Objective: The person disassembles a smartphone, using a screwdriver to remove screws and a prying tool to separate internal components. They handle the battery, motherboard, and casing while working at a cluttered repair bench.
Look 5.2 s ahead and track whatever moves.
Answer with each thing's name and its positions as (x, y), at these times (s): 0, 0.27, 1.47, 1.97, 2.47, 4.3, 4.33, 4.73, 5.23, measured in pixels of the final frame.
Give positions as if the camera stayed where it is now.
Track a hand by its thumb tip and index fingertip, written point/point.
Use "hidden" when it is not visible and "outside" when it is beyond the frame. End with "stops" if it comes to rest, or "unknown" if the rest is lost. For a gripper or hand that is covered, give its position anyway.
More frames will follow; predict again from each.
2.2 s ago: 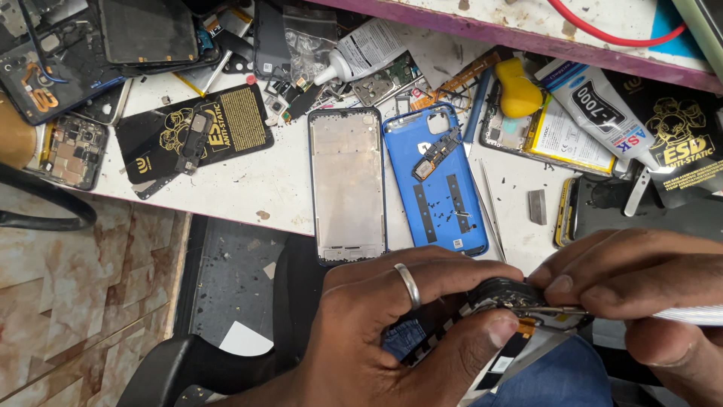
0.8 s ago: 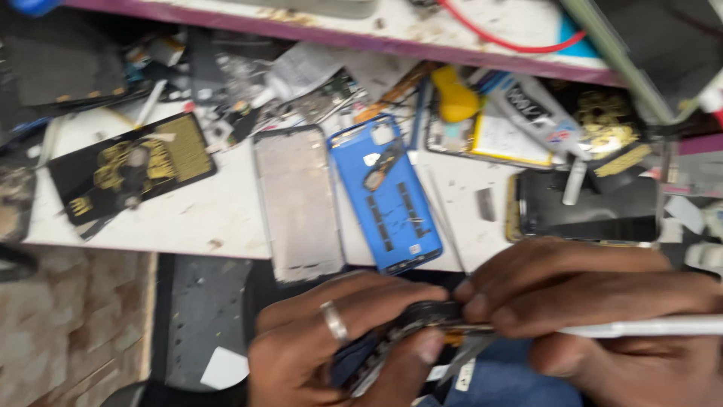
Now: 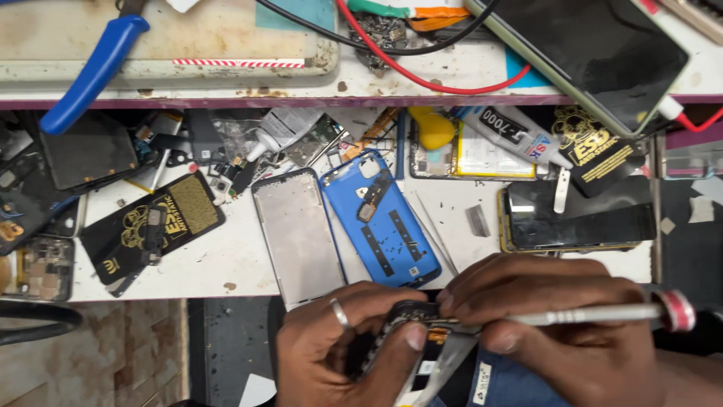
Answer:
opened smartphone chassis with motherboard: (420, 353) (429, 356) (411, 348) (424, 361) (434, 358) (461, 272) (411, 273) (405, 323) (339, 279)
silver screwdriver with red cap: (571, 317) (570, 301) (560, 304) (563, 248) (505, 280) (515, 259) (512, 260) (478, 271) (438, 260)
left hand: (414, 326)/(416, 303) (423, 326)/(423, 298) (424, 324)/(423, 296) (410, 320)/(409, 294) (411, 311)/(412, 283) unknown
right hand: (485, 339)/(462, 320) (502, 324)/(474, 318) (493, 326)/(469, 315) (525, 269)/(479, 270) (450, 309)/(441, 295) (479, 287)/(462, 275) (477, 287)/(459, 273) (428, 318)/(416, 300) (399, 315)/(398, 297)

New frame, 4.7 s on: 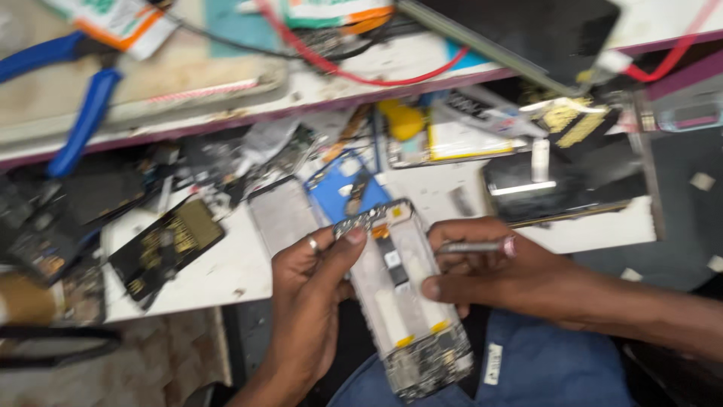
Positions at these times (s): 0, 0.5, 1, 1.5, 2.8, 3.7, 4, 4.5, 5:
opened smartphone chassis with motherboard: (402, 300) (341, 264) (342, 246) (351, 237) (355, 242) (354, 253) (356, 260) (381, 239) (424, 239)
silver screwdriver with red cap: (469, 246) (434, 240) (439, 226) (449, 222) (451, 235) (450, 252) (460, 255) (489, 219) (529, 213)
left hand: (353, 237)/(371, 233) (265, 248)/(283, 231) (321, 287)/(307, 226) (348, 290)/(307, 208) (350, 291)/(329, 223) (347, 295)/(341, 239) (322, 287)/(344, 260) (319, 260)/(347, 276) (275, 220)/(353, 226)
right hand: (422, 293)/(415, 278) (400, 294)/(403, 278) (397, 276)/(401, 258) (405, 271)/(402, 259) (402, 292)/(395, 269) (406, 306)/(401, 279) (418, 301)/(399, 265) (437, 253)/(434, 241) (482, 249)/(468, 227)

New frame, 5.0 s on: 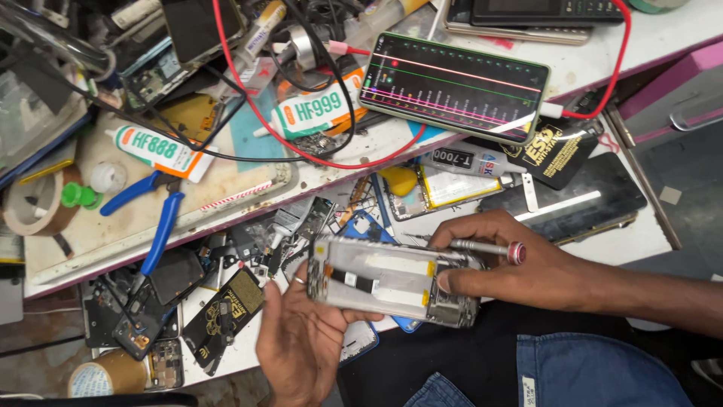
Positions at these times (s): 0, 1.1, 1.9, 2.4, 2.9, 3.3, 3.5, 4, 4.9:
opened smartphone chassis with motherboard: (393, 282) (284, 359) (304, 350) (300, 345) (295, 341) (295, 343) (295, 342) (293, 342) (320, 252)
silver screwdriver with red cap: (477, 246) (420, 250) (371, 252) (399, 235) (407, 297) (396, 325) (394, 339) (396, 349) (399, 296)
small black loudspeaker module: (366, 239) (366, 239) (374, 249) (385, 240) (401, 313) (391, 338) (388, 345) (390, 348) (392, 291)
left hand: (269, 283)/(335, 279) (250, 323)/(308, 305) (258, 310)/(322, 303) (241, 312)/(306, 289) (231, 315)/(295, 285) (234, 315)/(299, 289) (235, 314)/(301, 290) (234, 316)/(299, 291) (338, 337)/(345, 318)
right hand: (440, 284)/(431, 266) (394, 244)/(393, 220) (377, 257)/(356, 244) (381, 255)/(370, 243) (384, 331)/(373, 312) (376, 360)/(365, 337) (375, 374)/(360, 348) (380, 378)/(363, 345) (367, 324)/(358, 300)

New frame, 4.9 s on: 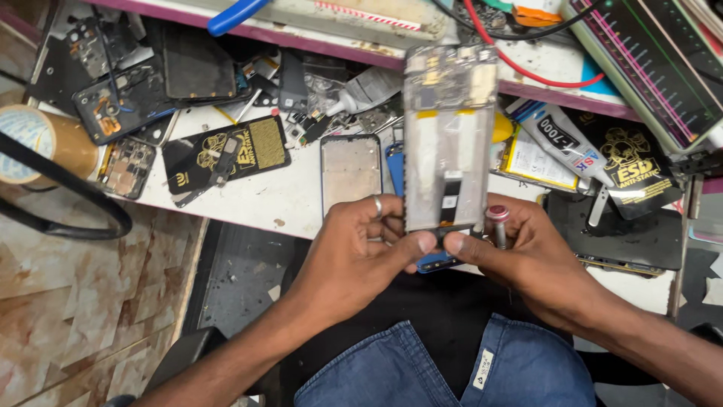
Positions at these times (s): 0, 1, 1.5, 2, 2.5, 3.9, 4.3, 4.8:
opened smartphone chassis with motherboard: (448, 147) (431, 154) (431, 163) (451, 174) (436, 173) (395, 250) (384, 256) (367, 261)
silver screwdriver with red cap: (500, 235) (521, 239) (536, 246) (568, 254) (559, 253) (481, 311) (486, 278) (535, 195)
small black loudspeaker module: (443, 235) (457, 238) (463, 248) (477, 267) (460, 261) (420, 335) (417, 333) (398, 327)
left hand: (430, 239)/(430, 227) (424, 242)/(418, 247) (428, 249)/(420, 259) (430, 255)/(425, 266) (416, 231)/(425, 256) (319, 177)/(412, 171) (358, 172)/(420, 176) (363, 185)/(394, 205)
right hand: (451, 244)/(435, 221) (475, 242)/(451, 245) (491, 246)/(462, 254) (523, 260)/(477, 270) (508, 259)/(469, 228) (435, 322)/(409, 283) (456, 286)/(444, 248) (550, 165)/(547, 162)

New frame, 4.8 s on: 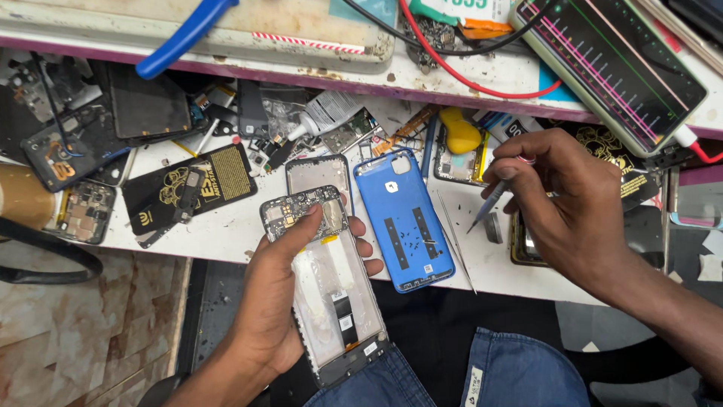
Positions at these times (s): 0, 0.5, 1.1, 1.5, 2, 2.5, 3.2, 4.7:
opened smartphone chassis with motherboard: (328, 285) (329, 286) (327, 289) (326, 289) (328, 291) (330, 300) (330, 296) (326, 290)
silver screwdriver with red cap: (493, 198) (484, 185) (458, 180) (440, 180) (461, 182) (418, 193) (420, 189) hidden
small black loudspeaker module: (354, 358) (354, 359) (350, 362) (347, 364) (346, 366) (343, 377) (342, 372) (338, 367)
left hand: (315, 206)/(353, 222) (320, 210)/(356, 227) (319, 212)/(351, 223) (322, 213)/(350, 221) (327, 208)/(355, 220) (333, 213)/(359, 224) (333, 211)/(359, 223) (332, 207)/(357, 222)
right hand: (504, 166)/(502, 162) (472, 189)/(477, 168) (468, 179)/(477, 171) (451, 182)/(454, 175) (437, 187)/(434, 164) (407, 198)/(393, 178) (404, 198)/(400, 179) (442, 274)/(423, 256)

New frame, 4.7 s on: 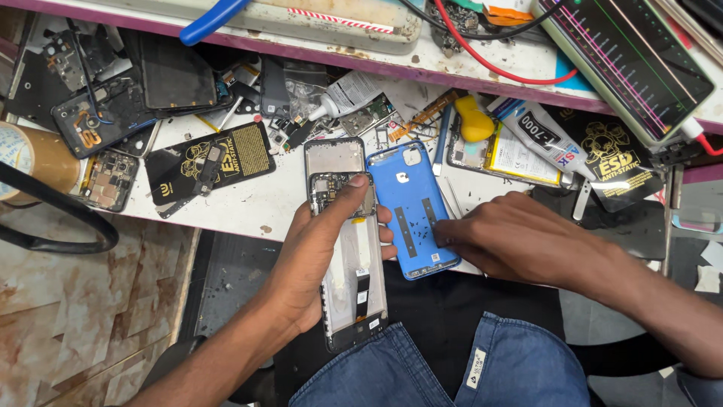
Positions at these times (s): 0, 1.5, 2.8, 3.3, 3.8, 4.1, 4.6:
opened smartphone chassis with motherboard: (349, 260) (355, 258) (423, 262) (420, 247) (429, 226) (442, 219) (429, 247)
silver screwdriver with red cap: hidden (536, 239) (475, 250) (484, 253) (498, 271) (503, 281) (500, 275)
left hand: (362, 179)/(380, 199) (315, 152)/(387, 190) (375, 211)/(429, 194) (384, 211)/(431, 177) (410, 225)/(439, 170) (429, 240)/(452, 173) (374, 201)/(445, 178)
right hand: (457, 255)/(439, 239) (486, 263)/(486, 252) (414, 261)/(408, 259) (418, 263)/(414, 257) (429, 270)/(435, 272) (429, 278)/(454, 280) (434, 272)/(450, 276)

